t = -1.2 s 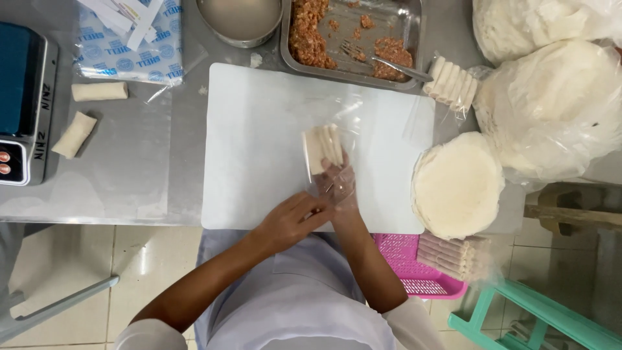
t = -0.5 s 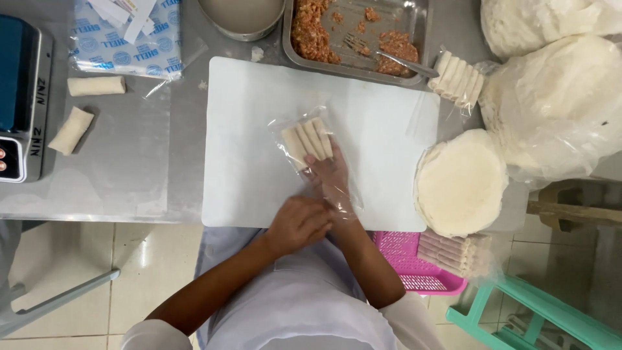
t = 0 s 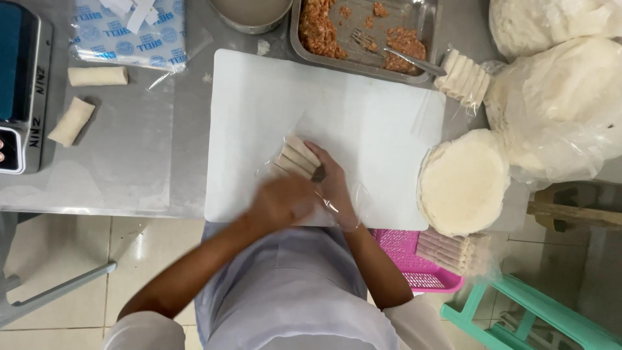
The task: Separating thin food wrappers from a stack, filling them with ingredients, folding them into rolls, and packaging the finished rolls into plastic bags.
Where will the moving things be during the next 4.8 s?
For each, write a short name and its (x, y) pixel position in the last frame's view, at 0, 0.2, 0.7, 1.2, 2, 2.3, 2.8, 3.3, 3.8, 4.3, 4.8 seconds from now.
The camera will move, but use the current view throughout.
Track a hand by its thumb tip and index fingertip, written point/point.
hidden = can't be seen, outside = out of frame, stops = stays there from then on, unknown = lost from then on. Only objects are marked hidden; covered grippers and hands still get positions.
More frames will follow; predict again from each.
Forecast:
left hand: (311, 197)/(313, 193) (293, 130)/(293, 127) (311, 162)/(311, 140) (341, 222)/(330, 227) (337, 229)/(332, 234) (260, 173)/(258, 161) (268, 168)/(264, 158) (274, 166)/(267, 148) (276, 153)/(271, 138) (270, 139)/(269, 127) (281, 137)/(282, 127)
right hand: (298, 180)/(304, 138) (287, 184)/(293, 143) (300, 197)/(300, 190) (294, 188)/(307, 186) (302, 190)/(306, 179) (305, 190)/(304, 186) (302, 189)/(294, 179) (313, 176)/(304, 167) (319, 170)/(320, 152) (311, 174)/(311, 158) (312, 169)/(305, 155)

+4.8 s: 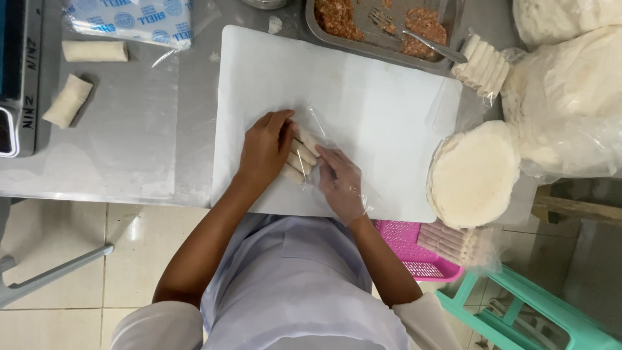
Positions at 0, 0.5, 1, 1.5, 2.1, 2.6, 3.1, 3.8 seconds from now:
left hand: (291, 125)/(292, 114) (290, 128)/(287, 120) (288, 127)/(290, 121) (287, 129)/(290, 120) (294, 130)/(289, 122) (310, 136)/(301, 106) (241, 108)/(283, 97) (287, 134)/(282, 134)
right hand: (322, 160)/(316, 145) (319, 152)/(315, 133) (311, 146)/(309, 125) (311, 160)/(302, 135) (322, 167)/(320, 149) (335, 173)/(331, 157) (324, 175)/(318, 162) (323, 179)/(315, 165)

